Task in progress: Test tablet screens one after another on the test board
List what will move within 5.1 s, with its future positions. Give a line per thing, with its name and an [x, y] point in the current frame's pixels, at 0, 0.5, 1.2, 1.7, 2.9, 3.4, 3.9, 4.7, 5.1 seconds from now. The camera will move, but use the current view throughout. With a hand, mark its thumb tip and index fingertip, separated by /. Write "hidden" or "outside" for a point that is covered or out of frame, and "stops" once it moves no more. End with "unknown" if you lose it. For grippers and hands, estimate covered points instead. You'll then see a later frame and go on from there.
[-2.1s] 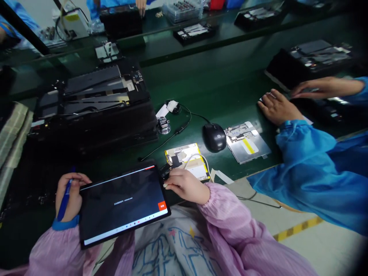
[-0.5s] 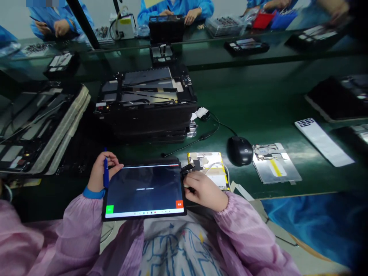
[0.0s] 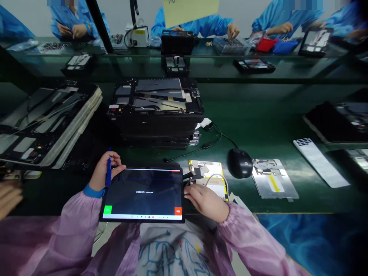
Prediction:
black tablet screen: [143, 195] [144, 197] [145, 193] [145, 193] [145, 192] [146, 192] [150, 191] [144, 194] [143, 196]
white USB cable: [219, 176] [216, 177] [221, 173] [216, 163] [225, 163] stops
thin black cable: [194, 151] [194, 151] [194, 151] [194, 151] [213, 151] [210, 152] [211, 150] [203, 155] [201, 157]
right hand: [186, 196]/[183, 193] [188, 199]/[183, 195] [196, 190]/[194, 186] [209, 158]/[203, 148] [203, 188]/[203, 185] [192, 190]/[188, 191] [190, 192]/[192, 196] [186, 196]/[182, 194] [185, 197]/[182, 197]

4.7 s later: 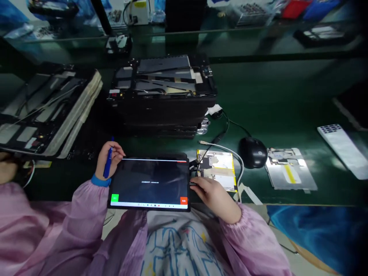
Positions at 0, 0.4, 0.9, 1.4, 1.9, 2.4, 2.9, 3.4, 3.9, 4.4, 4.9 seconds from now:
black tablet screen: [149, 183] [148, 185] [148, 185] [148, 189] [145, 189] [145, 189] [147, 180] [149, 179] [150, 180] stops
blue marker pen: [108, 160] [108, 162] [108, 162] [104, 164] [106, 165] [105, 164] [100, 161] [104, 159] stops
thin black cable: [212, 143] [209, 145] [212, 139] [204, 145] [204, 145] [204, 145] [209, 134] [210, 136] [213, 136] [211, 140] [211, 140]
left hand: [125, 155]/[119, 148] [126, 157]/[119, 149] [124, 155]/[120, 149] [116, 155]/[119, 152] [117, 153]/[119, 153] [117, 153]/[120, 152] [109, 149]/[115, 149] [112, 148]/[118, 148] [113, 147]/[119, 148] [115, 147]/[119, 147] [116, 146]/[120, 147]
right hand: [193, 186]/[189, 183] [192, 187]/[188, 186] [210, 166]/[209, 163] [113, 246]/[103, 219] [165, 214]/[161, 202] [168, 214]/[163, 201] [209, 159]/[203, 152] [198, 158]/[196, 154] [198, 158]/[197, 142] unknown

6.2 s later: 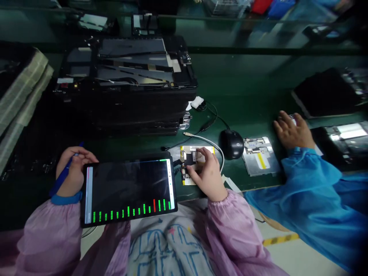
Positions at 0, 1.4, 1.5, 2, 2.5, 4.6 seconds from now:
blue marker pen: [66, 172] [63, 173] [63, 173] [62, 174] [64, 175] [41, 274]
left hand: [76, 156]/[86, 153] [76, 155]/[85, 155] [77, 154]/[85, 155] [77, 156]/[86, 156] [78, 155]/[86, 155] outside/[107, 224]
right hand: [188, 165]/[201, 146] [185, 174]/[184, 166] [185, 174]/[185, 167] [189, 168]/[186, 169] [190, 169]/[186, 170] [152, 192]/[136, 182]

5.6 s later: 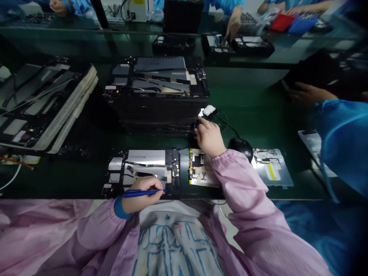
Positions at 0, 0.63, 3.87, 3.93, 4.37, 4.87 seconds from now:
black tablet screen: [156, 78] [156, 78] [145, 195] [145, 196] [147, 182] [144, 184]
blue marker pen: [143, 193] [139, 190] [73, 210] [78, 210] [100, 191] [104, 187]
left hand: [161, 190]/[159, 193] [159, 188]/[157, 190] [93, 192]/[92, 192] [98, 191]/[95, 193] [113, 178]/[108, 179] [117, 175]/[108, 176]
right hand: [195, 130]/[194, 131] [178, 174]/[173, 174] unknown

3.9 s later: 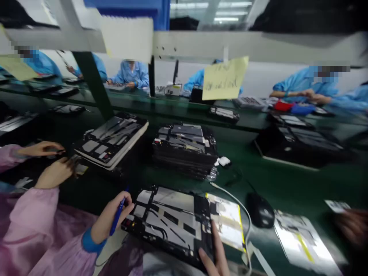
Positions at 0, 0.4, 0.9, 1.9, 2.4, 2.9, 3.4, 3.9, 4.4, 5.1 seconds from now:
black tablet screen: [169, 222] [169, 210] [165, 213] [167, 199] [174, 222] [174, 213] [166, 210] [161, 203] [164, 209] [164, 209]
blue marker pen: [118, 215] [133, 205] [137, 202] [122, 216] [121, 215] [119, 214] [140, 196] [148, 190] [212, 207] [208, 201]
left hand: [135, 204]/[130, 206] [146, 197]/[140, 197] [149, 196]/[141, 194] [138, 199]/[129, 212] unknown
right hand: [198, 248]/[211, 224] [184, 221]/[197, 200] [183, 217]/[188, 201] [199, 220]/[182, 209] [223, 199]/[205, 207] [226, 218]/[212, 207] [226, 222]/[224, 213] [214, 219]/[212, 205] [228, 209]/[222, 205] [220, 214]/[213, 204]

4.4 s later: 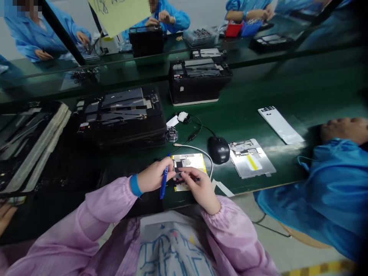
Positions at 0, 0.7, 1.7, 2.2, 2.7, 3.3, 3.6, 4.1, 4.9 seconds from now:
blue marker pen: [165, 179] [167, 170] stops
left hand: [174, 172]/[170, 172] [167, 166]/[170, 167] [165, 167]/[169, 167] [166, 167]/[168, 167] [167, 167]/[170, 167] stops

